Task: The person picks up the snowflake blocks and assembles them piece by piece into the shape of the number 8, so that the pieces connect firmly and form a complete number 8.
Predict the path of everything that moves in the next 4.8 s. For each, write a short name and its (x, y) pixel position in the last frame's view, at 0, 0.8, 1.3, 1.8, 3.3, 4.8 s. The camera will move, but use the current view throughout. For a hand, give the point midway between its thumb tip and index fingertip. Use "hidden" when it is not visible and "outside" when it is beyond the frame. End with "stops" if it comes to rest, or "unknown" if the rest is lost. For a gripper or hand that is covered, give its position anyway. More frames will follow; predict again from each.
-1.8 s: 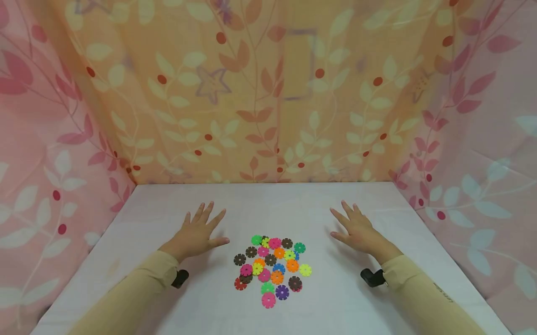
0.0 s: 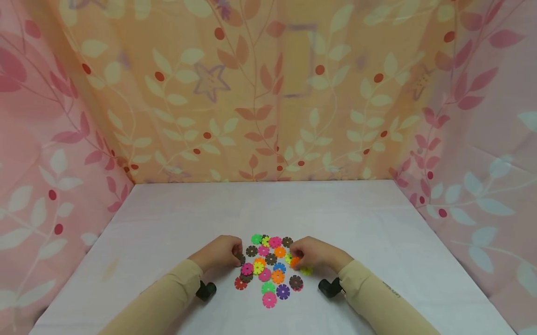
brown snowflake block: (241, 259) (255, 251) (260, 250) (261, 252) (270, 256) (265, 250)
orange snowflake block: (294, 262) (276, 249) (271, 247) (269, 249) hidden (265, 240)
yellow snowflake block: (288, 258) (288, 258) (288, 258) (288, 258) (288, 258) (271, 267)
left hand: (239, 262) (253, 252) (259, 250) (259, 252) (269, 256) (261, 249)
right hand: (294, 267) (277, 253) (272, 252) (272, 254) (281, 250) (269, 270)

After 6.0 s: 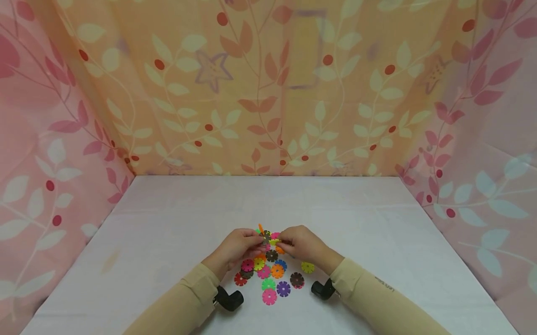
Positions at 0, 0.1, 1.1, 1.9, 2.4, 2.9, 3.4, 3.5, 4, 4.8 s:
orange snowflake block: (280, 249) (280, 249) (280, 249) (280, 249) (280, 249) (282, 247) (283, 237) stops
left hand: (263, 242) (263, 242) (266, 242) (263, 248) (263, 253) (264, 248) (262, 239) stops

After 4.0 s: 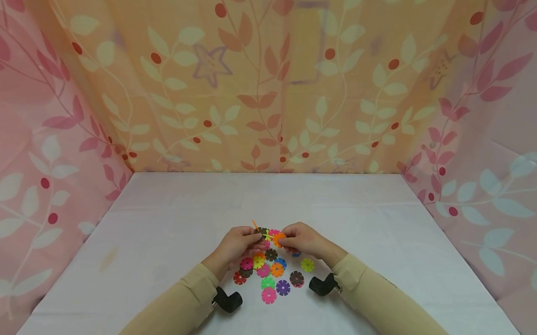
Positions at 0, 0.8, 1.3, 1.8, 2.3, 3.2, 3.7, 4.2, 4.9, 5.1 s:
orange snowflake block: (255, 224) (255, 226) (250, 234) (249, 232) (248, 231) (247, 228) (246, 225) (251, 222) hidden hidden
left hand: (262, 237) (263, 236) (267, 236) (266, 239) (264, 241) (264, 241) (262, 237) (265, 223) (271, 241) (270, 245)

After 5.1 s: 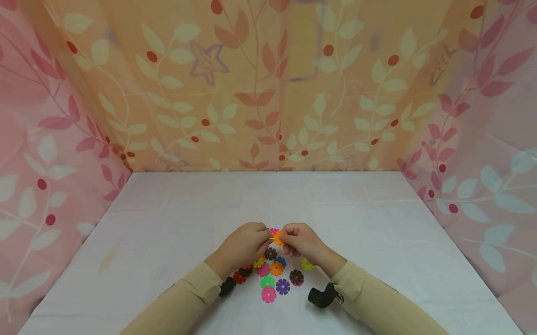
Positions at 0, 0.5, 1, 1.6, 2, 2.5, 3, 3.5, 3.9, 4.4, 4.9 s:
yellow snowflake block: (271, 239) (272, 244) (273, 235) (264, 232) (270, 234) (270, 235) (273, 236) (276, 233) stops
orange snowflake block: (279, 237) (280, 240) (279, 234) (287, 229) (280, 232) (280, 232) (283, 233) (281, 232) stops
left hand: (270, 244) (269, 251) (266, 242) (263, 236) (267, 238) (269, 240) (270, 241) (274, 240) (270, 233) stops
right hand: (280, 242) (281, 245) (279, 240) (285, 232) (280, 236) (279, 237) (281, 235) stops

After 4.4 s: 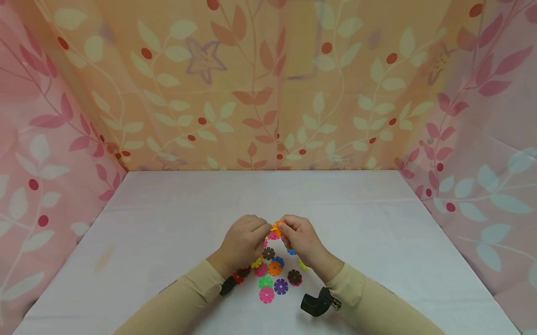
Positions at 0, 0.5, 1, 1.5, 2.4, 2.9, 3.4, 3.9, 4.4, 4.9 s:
brown snowflake block: hidden hidden hidden (260, 232) (260, 231) (262, 241) (268, 249) (271, 251) (268, 257) (270, 257)
orange snowflake block: hidden hidden hidden (254, 224) (259, 218) (265, 228) (271, 235) (274, 238) (273, 243) (275, 243)
yellow snowflake block: (274, 229) (274, 230) (273, 233) (270, 233) (266, 239) (264, 249) (269, 256) (271, 260) (269, 265) (271, 265)
orange snowflake block: (279, 228) (280, 228) (280, 231) (281, 234) (272, 247) (269, 260) (272, 268) (274, 271) (270, 275) (273, 275)
blue snowflake block: (292, 250) (292, 250) (292, 250) (292, 250) (292, 250) (293, 247) (291, 240) (282, 230) (281, 235) (281, 236)
left hand: (267, 233) (269, 236) (271, 237) (261, 219) (261, 219) (267, 228) (272, 236) (276, 240) (277, 245) (280, 245)
right hand: (277, 230) (280, 232) (282, 234) (281, 238) (285, 238) (290, 251) (290, 246) (282, 235) (281, 239) (281, 239)

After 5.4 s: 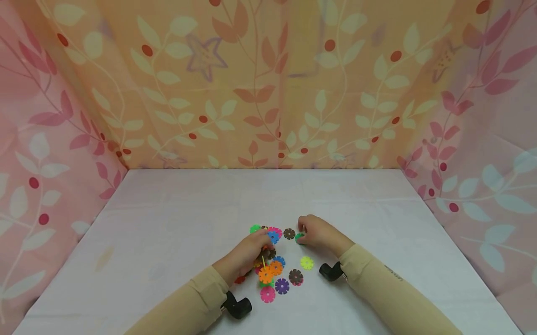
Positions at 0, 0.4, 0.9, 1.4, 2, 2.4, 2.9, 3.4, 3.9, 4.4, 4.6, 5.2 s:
brown snowflake block: (265, 254) (263, 255) (267, 251) (265, 251) (266, 257) (272, 260) (277, 263) (273, 263) (272, 265) stops
orange snowflake block: (268, 245) (266, 243) (267, 240) (266, 241) (268, 246) (273, 248) (276, 253) (270, 254) stops
yellow snowflake block: (264, 264) (261, 265) (268, 259) (265, 261) (266, 266) (276, 271) (281, 274) (279, 271) (279, 272) (280, 274) (279, 275) (276, 277)
orange snowflake block: (266, 274) (262, 276) (273, 270) (269, 272) (269, 278) (281, 281) (286, 283) (287, 277) (288, 277) (288, 280) (287, 282) (283, 285)
blue snowflake block: (274, 237) (272, 238) (272, 234) (271, 234) (274, 239) (277, 240) (278, 245) (269, 246) (269, 246) (269, 247) (270, 249) (271, 251)
teal green snowflake block: (300, 236) (294, 236) (282, 231) (281, 231) (281, 235) (283, 235) (282, 235) hidden hidden hidden hidden hidden
yellow snowflake block: (307, 263) (307, 263) (307, 263) (307, 263) (307, 263) (307, 263) (307, 263) (307, 263) (306, 259) (298, 239) (289, 228) (286, 234)
left hand: (273, 242) (270, 238) (270, 236) (270, 236) (272, 241) (277, 243) (284, 239) (278, 235) (276, 235) (277, 237) (278, 238) (279, 241)
right hand: (298, 239) (293, 241) (281, 236) (280, 236) (279, 239) (281, 240) (282, 240) (296, 252) (305, 262) (297, 244) (289, 233) (286, 236)

